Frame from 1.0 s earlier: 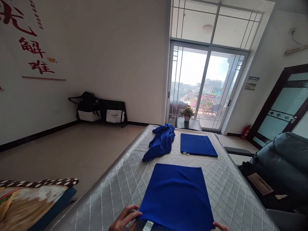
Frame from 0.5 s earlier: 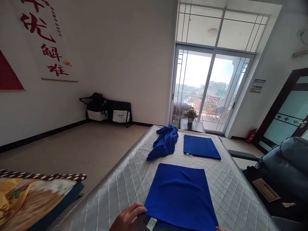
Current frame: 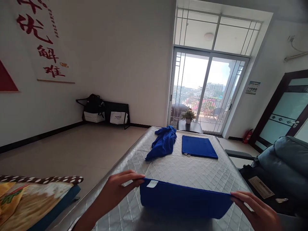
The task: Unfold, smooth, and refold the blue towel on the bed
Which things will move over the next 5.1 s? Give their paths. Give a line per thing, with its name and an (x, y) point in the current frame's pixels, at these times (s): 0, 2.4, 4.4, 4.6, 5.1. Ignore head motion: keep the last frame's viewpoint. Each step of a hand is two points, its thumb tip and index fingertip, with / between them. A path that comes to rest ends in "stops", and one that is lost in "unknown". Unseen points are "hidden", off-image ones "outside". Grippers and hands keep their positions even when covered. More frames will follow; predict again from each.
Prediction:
blue square towel: (185, 200) (177, 192) (177, 187) stops
left hand: (143, 181)/(146, 177) (145, 213)/(145, 215) (161, 220)/(158, 201) (188, 213)/(186, 191) (184, 194)/(181, 179)

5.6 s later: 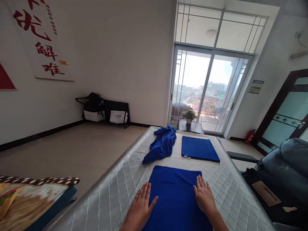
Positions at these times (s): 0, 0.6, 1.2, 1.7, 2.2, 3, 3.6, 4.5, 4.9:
left hand: (155, 200)/(150, 183) (196, 186)/(194, 175) (167, 174)/(163, 166) (164, 174)/(159, 166) (163, 174)/(158, 165) (163, 174)/(158, 165) (162, 176)/(159, 166) (202, 183)/(200, 175) (173, 175)/(169, 167)

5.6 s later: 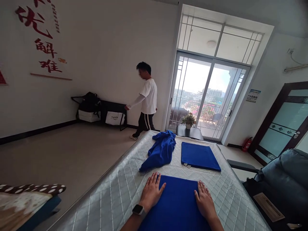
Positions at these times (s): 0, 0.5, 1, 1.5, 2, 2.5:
left hand: (165, 184)/(160, 174) (165, 185)/(161, 174) (203, 196)/(200, 186) (184, 192)/(180, 180) (163, 187)/(160, 176) (163, 187)/(159, 176)

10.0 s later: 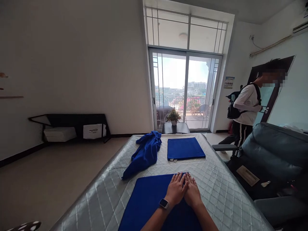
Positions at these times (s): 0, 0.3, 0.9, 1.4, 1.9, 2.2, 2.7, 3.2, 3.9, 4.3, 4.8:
left hand: (188, 184)/(186, 175) (172, 185)/(169, 175) (150, 185)/(145, 176) (150, 185)/(145, 176) (150, 186)/(145, 177) (161, 177)/(156, 172) (178, 186)/(175, 176) (150, 186)/(145, 177) unknown
right hand: (185, 187)/(184, 176) (182, 184)/(185, 174) (182, 185)/(185, 175) (179, 181)/(183, 172) (180, 181)/(183, 172) (180, 181)/(184, 172) (181, 182)/(184, 173) (180, 181)/(183, 172) (180, 185)/(184, 175) (180, 187)/(184, 177) (182, 188)/(183, 178)

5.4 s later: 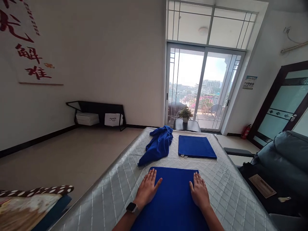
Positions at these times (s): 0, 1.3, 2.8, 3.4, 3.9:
left hand: (161, 181)/(156, 171) (162, 179)/(155, 171) (159, 175)/(155, 167) (161, 176)/(156, 167) (168, 178)/(163, 167)

